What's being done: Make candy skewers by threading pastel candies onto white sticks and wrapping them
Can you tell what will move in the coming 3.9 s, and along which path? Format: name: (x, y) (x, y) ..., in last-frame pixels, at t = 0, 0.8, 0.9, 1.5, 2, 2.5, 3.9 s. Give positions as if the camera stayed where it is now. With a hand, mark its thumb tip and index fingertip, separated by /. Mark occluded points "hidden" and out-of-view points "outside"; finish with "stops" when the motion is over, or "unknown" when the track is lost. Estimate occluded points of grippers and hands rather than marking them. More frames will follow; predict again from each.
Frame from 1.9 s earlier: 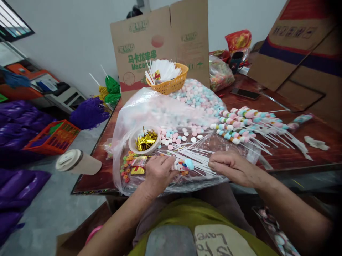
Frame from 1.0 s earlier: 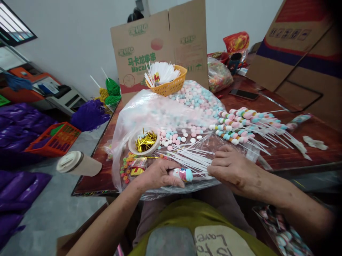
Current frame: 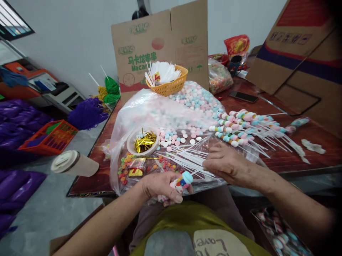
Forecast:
left hand: (184, 204)/(192, 195) (184, 194)/(186, 189) (185, 197)/(186, 189) (179, 195)/(184, 186) (187, 197)/(190, 177) (173, 198)/(179, 187) (178, 205)/(181, 192)
right hand: (209, 167)/(213, 173) (199, 182)/(204, 187) (198, 182)/(201, 186) (202, 179)/(204, 184) (194, 183)/(196, 186) (203, 169)/(211, 176) (202, 168)/(208, 175)

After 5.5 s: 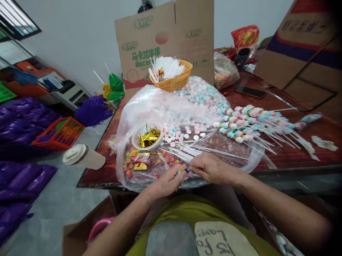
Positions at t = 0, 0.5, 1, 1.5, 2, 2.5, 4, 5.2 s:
pastel candy skewer: (183, 170) (177, 183) (177, 182) (172, 182) (159, 184) (165, 177) (149, 183) (159, 158)
clear printed candy wrapper: (185, 170) (177, 184) (177, 184) (171, 185) (158, 185) (165, 178) (149, 186) (158, 156)
left hand: (187, 173)/(186, 179) (182, 166)/(183, 174) (178, 167)/(180, 175) (178, 170)/(181, 177) (172, 171)/(171, 177) (167, 183)/(165, 182) (149, 169)/(153, 175) unknown
right hand: (191, 169)/(199, 175) (185, 171)/(187, 175) (179, 168)/(184, 173) (185, 157)/(183, 158) (175, 155)/(176, 159) (173, 179)/(173, 182) (153, 167)/(149, 150) (166, 175)/(173, 188)

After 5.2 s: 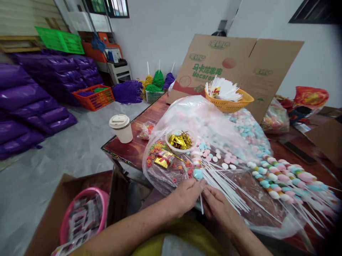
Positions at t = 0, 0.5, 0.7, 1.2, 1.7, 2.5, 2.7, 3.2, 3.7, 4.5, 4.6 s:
clear printed candy wrapper: (166, 156) (166, 156) (169, 158) (198, 181) (205, 186) (211, 190) (210, 183) (209, 176) (214, 181) (212, 186) (212, 187)
pastel candy skewer: hidden hidden hidden hidden hidden hidden hidden (259, 187) (247, 193) (244, 201) (243, 201)

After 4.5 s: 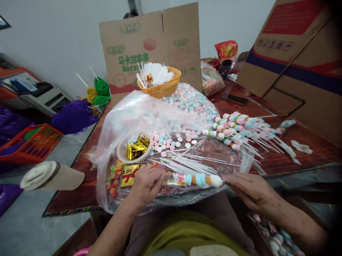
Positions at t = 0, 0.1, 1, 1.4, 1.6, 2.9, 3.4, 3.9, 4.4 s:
clear printed candy wrapper: (176, 179) (176, 180) (181, 191) (170, 178) (167, 182) (181, 190) (164, 210) (158, 202) (165, 199)
pastel candy skewer: (199, 180) (199, 180) (186, 189) (179, 178) (176, 181) (180, 190) (156, 223) (159, 203) (165, 201)
left hand: (166, 176)/(165, 183) (166, 177)/(165, 183) (192, 215)/(191, 193) (177, 201)/(177, 163) (164, 197)/(164, 187) (183, 196)/(181, 166) (173, 199)/(177, 204) (166, 207)/(172, 210) (168, 210)/(163, 214)
right hand: (233, 185)/(221, 181) (233, 185)/(221, 182) (206, 185)/(203, 187) (198, 181)/(196, 185) (197, 182)/(195, 185) (183, 186)/(184, 191) (179, 184)/(180, 187) (160, 194)/(163, 201) (173, 206)/(172, 212)

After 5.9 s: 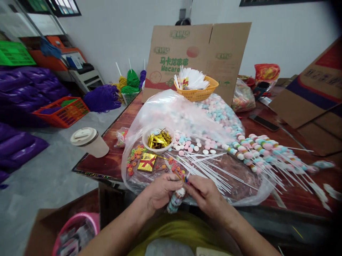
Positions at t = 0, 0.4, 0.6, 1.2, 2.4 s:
clear printed candy wrapper: (176, 200) (177, 199) (176, 199) (180, 162) hidden
pastel candy skewer: (176, 200) (177, 198) (176, 197) (180, 162) hidden
left hand: (186, 184)/(185, 187) (183, 174)/(179, 174) (185, 175)/(181, 176) (164, 159)/(188, 171) (184, 182)/(183, 166)
right hand: (185, 186)/(185, 192) (183, 177)/(186, 185) (189, 179)/(185, 183) (183, 177)/(186, 186) unknown

